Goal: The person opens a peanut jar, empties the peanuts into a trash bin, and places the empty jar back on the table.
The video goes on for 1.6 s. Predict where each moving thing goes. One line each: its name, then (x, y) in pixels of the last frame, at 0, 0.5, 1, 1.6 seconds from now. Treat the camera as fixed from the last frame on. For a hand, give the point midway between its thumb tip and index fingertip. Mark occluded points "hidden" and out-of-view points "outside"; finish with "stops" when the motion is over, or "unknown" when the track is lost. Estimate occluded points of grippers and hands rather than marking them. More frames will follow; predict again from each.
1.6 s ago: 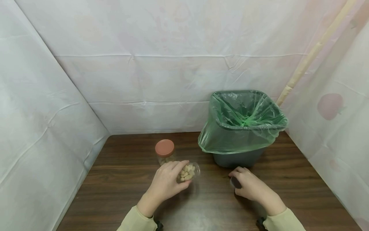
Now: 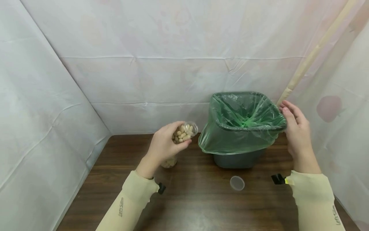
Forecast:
small clear plastic jar: (185, 132) (196, 107) (214, 100) (227, 101)
left hand: (187, 133) (197, 107) (214, 100) (226, 98)
right hand: (285, 104) (278, 108) (278, 110) (279, 112)

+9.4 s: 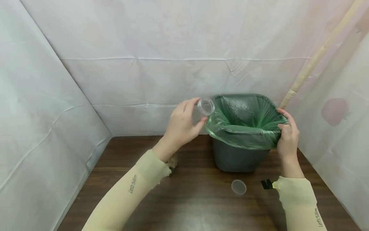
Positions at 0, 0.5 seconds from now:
small clear plastic jar: (204, 108) (191, 149)
left hand: (202, 108) (194, 150)

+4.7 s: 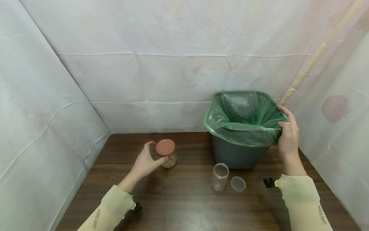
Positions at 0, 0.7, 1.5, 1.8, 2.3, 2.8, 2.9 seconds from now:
left hand: (159, 150) (165, 153) stops

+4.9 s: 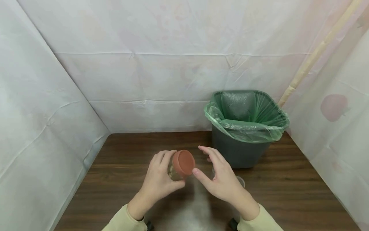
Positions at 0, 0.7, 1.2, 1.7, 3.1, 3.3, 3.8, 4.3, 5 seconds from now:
wide peanut jar with orange lid: (175, 169) (180, 171) (180, 174) (180, 175) (179, 177) (179, 178) (180, 175) stops
orange screw lid: (184, 162) (189, 166) (191, 168) (191, 169) (191, 173) (191, 173) (192, 171) stops
left hand: (180, 168) (183, 171) (184, 173) (185, 174) (186, 177) (186, 177) (185, 175) stops
right hand: (195, 160) (189, 163) (185, 165) (184, 168) (183, 172) (183, 172) (185, 169) (188, 164) (188, 166)

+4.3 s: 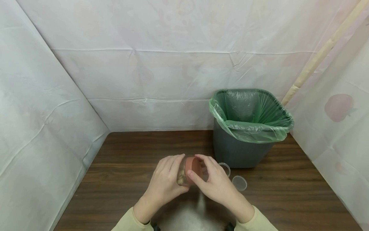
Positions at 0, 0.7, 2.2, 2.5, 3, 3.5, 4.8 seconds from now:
right hand: (191, 164) (191, 166) (189, 171) (189, 172) (189, 173) (189, 168) (192, 164)

